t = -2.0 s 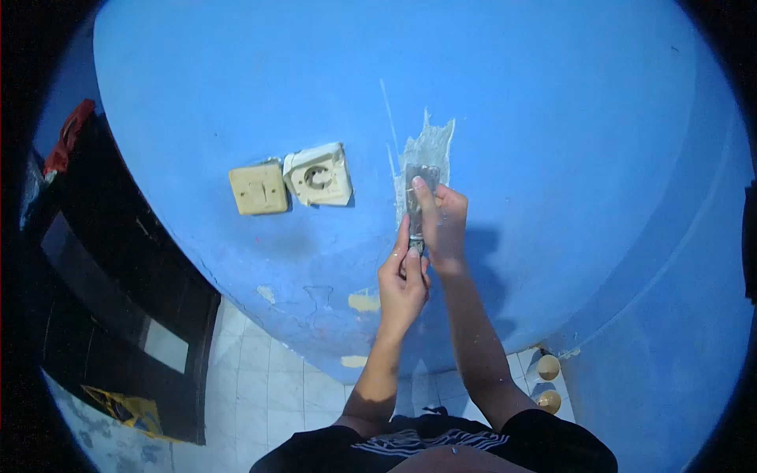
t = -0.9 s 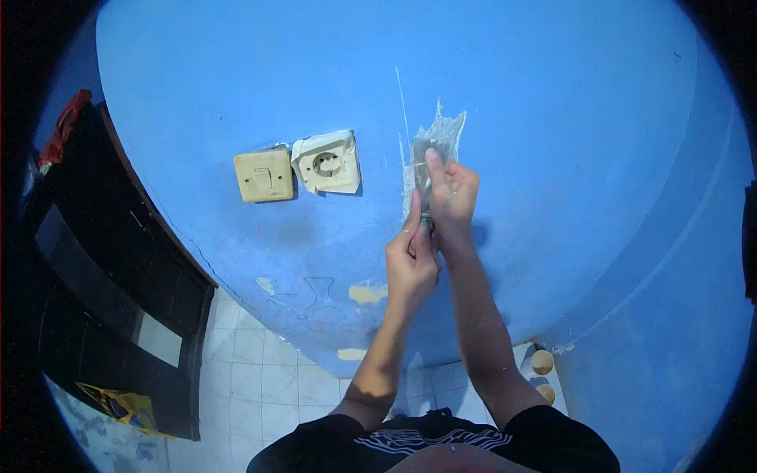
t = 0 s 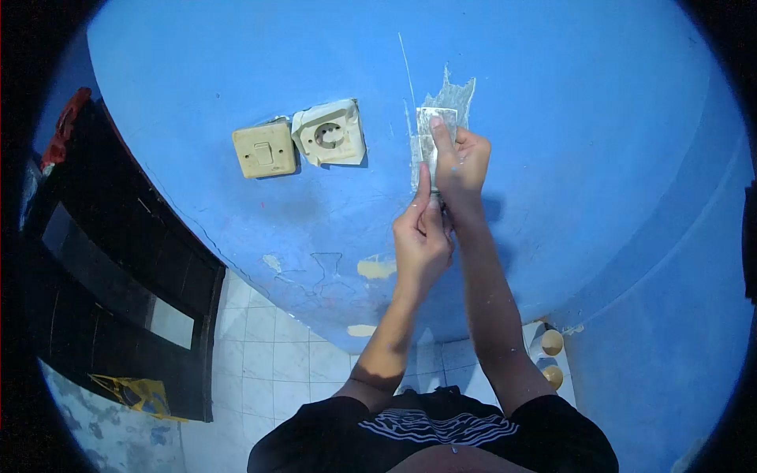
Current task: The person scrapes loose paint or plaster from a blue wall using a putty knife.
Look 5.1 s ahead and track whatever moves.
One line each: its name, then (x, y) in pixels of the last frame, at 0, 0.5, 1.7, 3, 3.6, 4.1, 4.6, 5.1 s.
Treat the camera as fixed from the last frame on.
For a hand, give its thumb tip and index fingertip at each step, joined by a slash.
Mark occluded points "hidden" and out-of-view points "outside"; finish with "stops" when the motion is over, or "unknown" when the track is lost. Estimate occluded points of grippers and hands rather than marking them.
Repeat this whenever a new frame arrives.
metal putty knife with dark handle: (434, 175) (432, 180) (431, 190) (436, 167) (439, 165) (438, 173) (441, 164) (443, 163)
left hand: (432, 204)/(427, 170) (434, 204)/(425, 171) (432, 206)/(422, 175) (438, 196)/(429, 164) (439, 191)/(432, 156) stops
right hand: (437, 124)/(434, 155) (436, 124)/(435, 156) (436, 131)/(436, 163) (442, 116)/(446, 151) (448, 104)/(446, 141) (447, 105)/(441, 135) (447, 105)/(444, 136) (450, 104)/(440, 131)

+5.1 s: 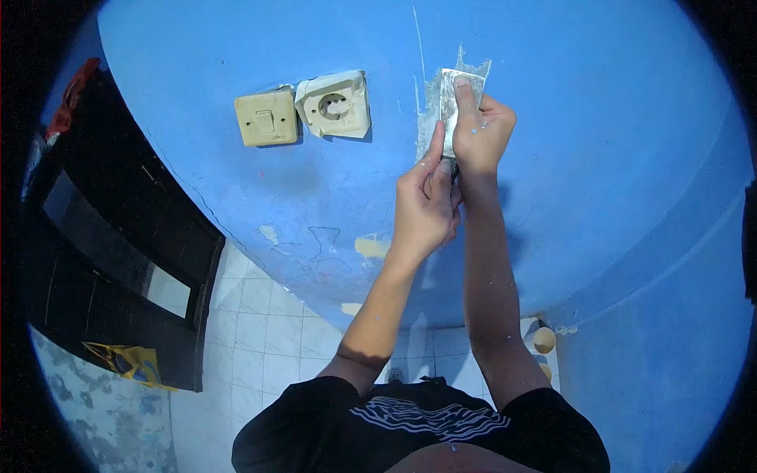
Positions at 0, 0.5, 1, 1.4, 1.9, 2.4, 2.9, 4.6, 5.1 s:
metal putty knife with dark handle: (450, 143) (445, 153) (449, 139) (448, 148) (445, 144) (447, 146) (451, 130) (424, 196) (439, 157)
left hand: (446, 170)/(442, 137) (443, 168)/(435, 131) (445, 161)/(439, 126) (447, 163)/(440, 130) (440, 168)/(436, 133) (442, 163)/(437, 132) (446, 151)/(440, 120) (416, 225)/(413, 195) (432, 188)/(425, 152)
right hand: (462, 83)/(449, 110) (460, 86)/(452, 116) (461, 76)/(448, 104) (460, 79)/(456, 113) (458, 85)/(453, 120) (459, 82)/(447, 104) (461, 68)/(456, 102) (487, 371)/(488, 362) (492, 283)/(497, 270)

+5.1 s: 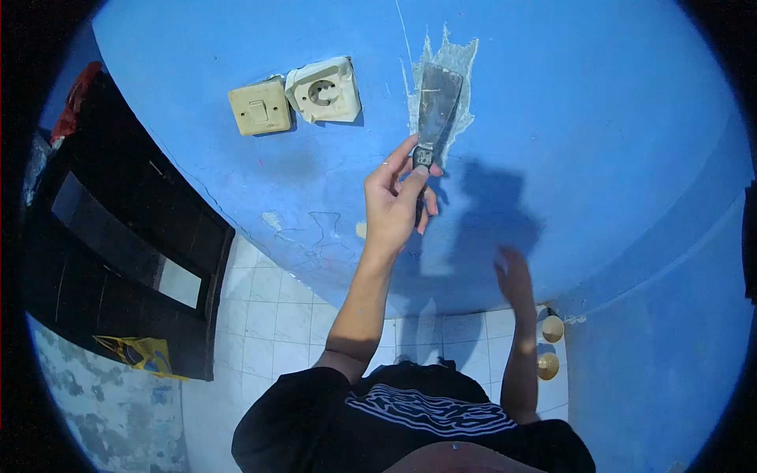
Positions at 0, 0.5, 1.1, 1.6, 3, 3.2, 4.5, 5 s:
metal putty knife with dark handle: (428, 137) (434, 135) (440, 130) (437, 128) (443, 133) (442, 118) (447, 116) (444, 127)
left hand: (422, 168)/(415, 133) (432, 163)/(431, 132) (440, 156)/(429, 122) (434, 160)/(426, 126) (443, 154)/(443, 128) (440, 143)/(438, 118) (445, 137)/(448, 119) (444, 140)/(446, 121)
right hand: (495, 268)/(500, 255) (467, 114)/(460, 94) (444, 67)/(437, 87) (444, 68)/(438, 92) (442, 60)/(459, 103) (441, 54)/(462, 98) (446, 57)/(452, 89) (444, 58)/(450, 80)

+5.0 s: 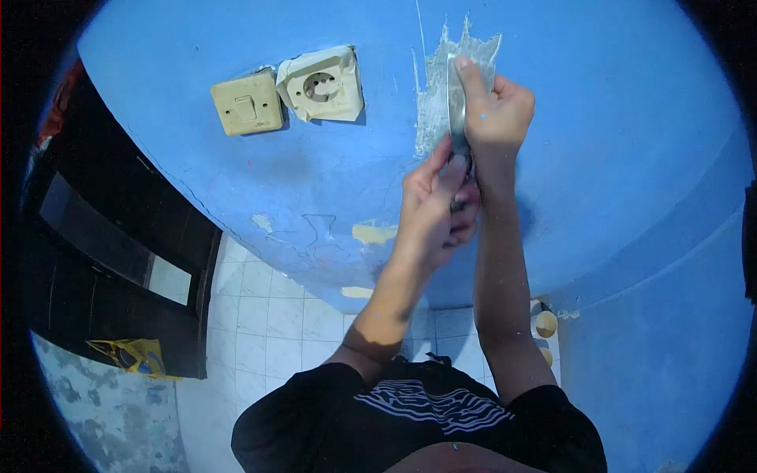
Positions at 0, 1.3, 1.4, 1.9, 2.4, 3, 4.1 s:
metal putty knife with dark handle: (460, 132) (464, 116) (462, 119) (465, 110) (461, 123) (460, 106) (464, 118)
left hand: (461, 148)/(461, 124) (462, 142)/(463, 117) (462, 145)/(462, 120) (465, 138)/(465, 112) (463, 142)/(457, 111) (460, 127)/(452, 99) (461, 136)/(458, 106)
right hand: (464, 53)/(466, 79) (464, 39)/(468, 69) (464, 43)/(468, 75) (464, 34)/(468, 65) (465, 35)/(468, 71) (463, 17)/(468, 54) (465, 24)/(474, 63)

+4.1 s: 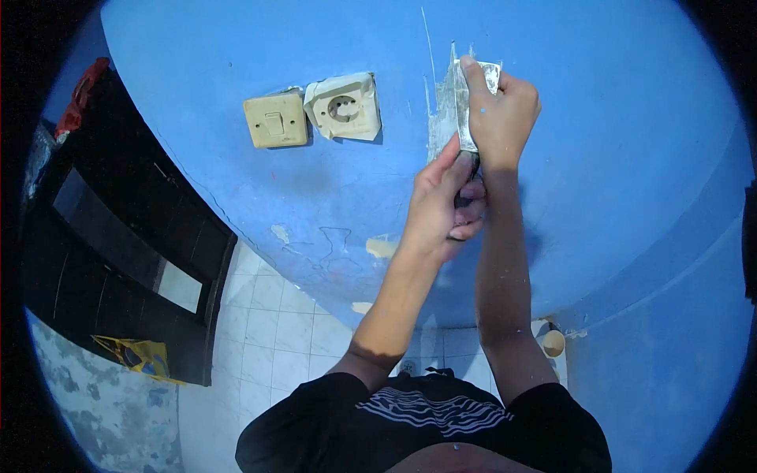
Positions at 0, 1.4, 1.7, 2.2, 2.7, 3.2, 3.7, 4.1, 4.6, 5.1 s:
metal putty knife with dark handle: (468, 138) (473, 112) (472, 121) (473, 125) (450, 282) (429, 229) (437, 168) (459, 155) (468, 158) (472, 161)
left hand: (466, 154)/(464, 128) (469, 132)/(468, 111) (467, 140)/(466, 118) (465, 139)/(468, 119) (440, 284)/(452, 288) (423, 253)/(418, 235) (436, 185)/(426, 145) (456, 176)/(445, 135) (452, 175)/(457, 135) (460, 170)/(467, 141)
right hand: (469, 54)/(478, 88) (469, 35)/(482, 70) (471, 47)/(480, 76) (477, 52)/(483, 76) (495, 355)/(499, 351) (500, 359)/(503, 358) (479, 341)/(479, 341) (456, 400)/(461, 403) (461, 401)/(464, 404) (465, 404)/(469, 403)

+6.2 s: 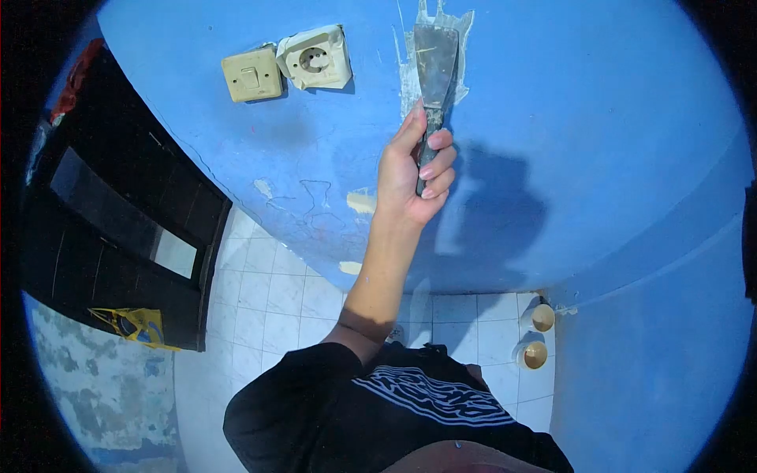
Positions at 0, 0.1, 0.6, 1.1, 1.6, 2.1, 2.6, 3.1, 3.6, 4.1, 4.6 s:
metal putty knife with dark handle: (433, 104) (437, 95) (430, 103) (426, 104) (430, 93) (425, 69) (427, 98) (435, 93) (430, 105) (441, 69) (441, 98)
left hand: (416, 106)/(428, 94) (417, 100)/(431, 91) (411, 104)/(421, 97) (409, 101)/(421, 100) (410, 103)/(420, 106) (405, 79)/(418, 84) (406, 101)/(421, 108) (412, 98)/(427, 102) (408, 101)/(426, 114) (417, 75)/(437, 96) (425, 103)/(450, 114)
right hand: (453, 370)/(458, 371) (453, 369)/(457, 370) (455, 369)/(458, 371) (453, 373)/(456, 371) (453, 372)/(455, 369) (451, 372)/(452, 368) (451, 367)/(452, 364) (452, 361)/(454, 363) (451, 364)/(455, 368) (452, 362)/(458, 367) (468, 274)/(475, 263)

